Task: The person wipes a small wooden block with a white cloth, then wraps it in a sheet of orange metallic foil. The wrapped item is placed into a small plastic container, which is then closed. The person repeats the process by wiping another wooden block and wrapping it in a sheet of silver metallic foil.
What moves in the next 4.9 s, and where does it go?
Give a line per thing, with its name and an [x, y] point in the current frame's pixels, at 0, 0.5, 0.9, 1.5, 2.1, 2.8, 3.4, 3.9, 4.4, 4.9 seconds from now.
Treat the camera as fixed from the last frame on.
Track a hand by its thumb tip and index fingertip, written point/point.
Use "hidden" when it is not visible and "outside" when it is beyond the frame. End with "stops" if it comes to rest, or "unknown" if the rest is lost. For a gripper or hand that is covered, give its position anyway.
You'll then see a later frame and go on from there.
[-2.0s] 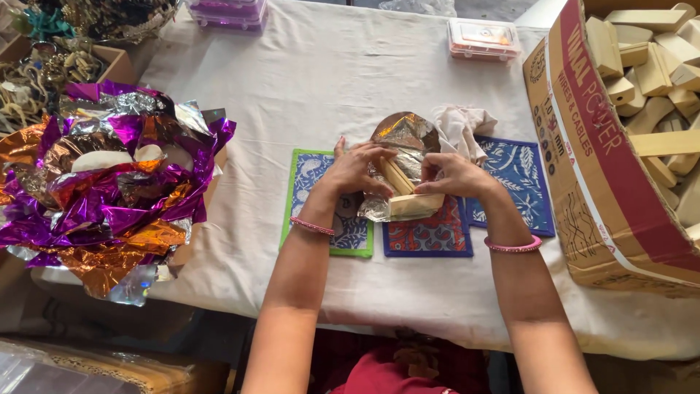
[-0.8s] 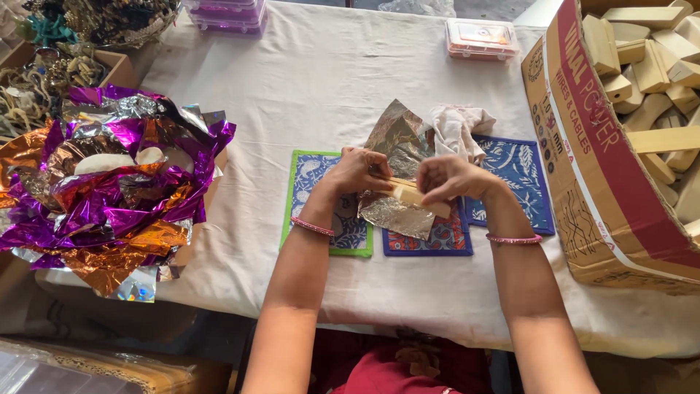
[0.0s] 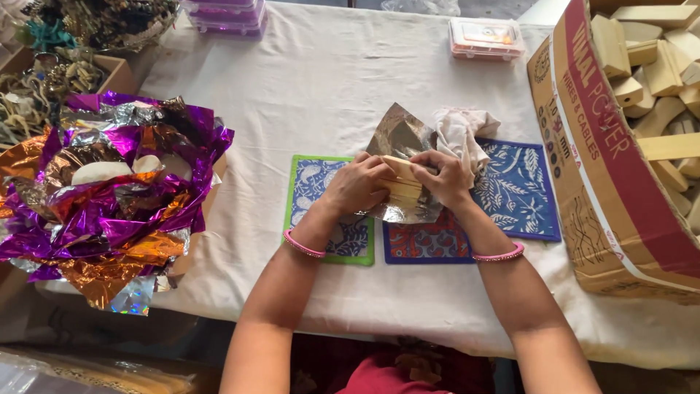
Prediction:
metallic foil sheet: [401, 153] [400, 163] [404, 167] [408, 163] [389, 179] [389, 178] [396, 155] [393, 171] [388, 148] [388, 151]
small wooden block: [402, 170] [401, 173] [396, 183] [394, 185] [392, 184] [391, 189] hidden hidden hidden hidden
left hand: [386, 192]/[391, 177] [386, 196]/[392, 186] [399, 208]/[397, 148] [393, 184]/[391, 150] [380, 205]/[373, 165] [380, 204]/[378, 172] [385, 202]/[382, 178] [391, 196]/[394, 175] [384, 175]/[378, 176] [385, 173]/[379, 177]
right hand: [413, 168]/[412, 161] [408, 171]/[408, 162] [401, 184]/[402, 174] [388, 209]/[390, 168] [393, 197]/[395, 170] [393, 202]/[399, 179] [404, 224]/[393, 187] [405, 194]/[412, 188] [402, 171]/[406, 170] [430, 153]/[434, 152]

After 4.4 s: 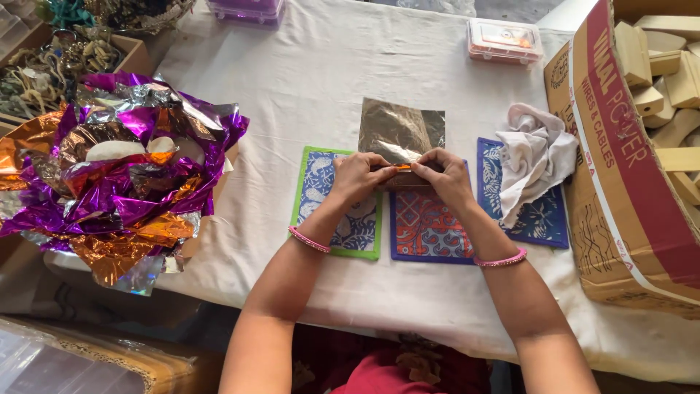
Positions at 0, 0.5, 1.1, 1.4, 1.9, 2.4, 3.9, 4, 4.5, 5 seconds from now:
metallic foil sheet: [401, 142] [401, 146] [400, 146] [398, 148] [403, 147] [407, 149] [408, 164] [409, 161] [407, 161] [404, 167]
left hand: [396, 170]/[390, 170] [397, 168]/[390, 172] [370, 157]/[358, 154] [403, 207]/[401, 179] [397, 194]/[404, 172] [397, 195]/[402, 172] [399, 176]/[394, 168] [397, 175]/[395, 168] [395, 167]/[393, 162] [400, 194]/[392, 176]
right hand: [414, 166]/[418, 166] [444, 150]/[448, 148] [397, 195]/[404, 169] [403, 194]/[407, 156] [427, 163]/[414, 151] [412, 196]/[412, 177] [413, 170]/[417, 174] [412, 170]/[414, 168] [403, 195]/[409, 174] [404, 189]/[409, 177]

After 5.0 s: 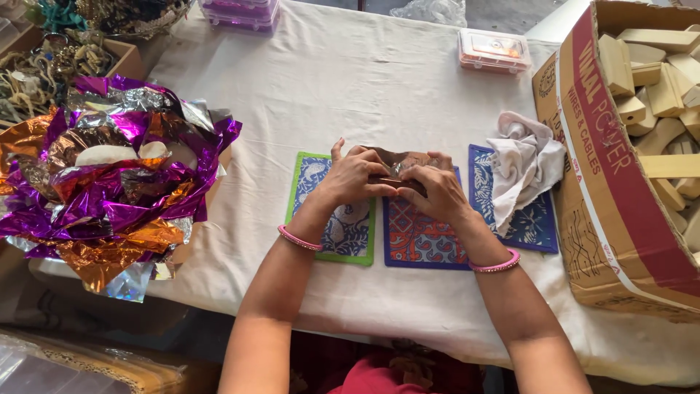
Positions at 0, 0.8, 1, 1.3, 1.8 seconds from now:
metallic foil sheet: [399, 169] [399, 181] [398, 180] [398, 182] [392, 183]
left hand: [396, 195]/[387, 177] [398, 170]/[384, 171] [392, 172]/[383, 172] [393, 174]/[390, 154] [392, 175]/[388, 174]
right hand: [399, 190]/[404, 178] [405, 178]/[412, 160] [406, 178]/[412, 173] [405, 176]/[416, 177] [389, 200]/[396, 173]

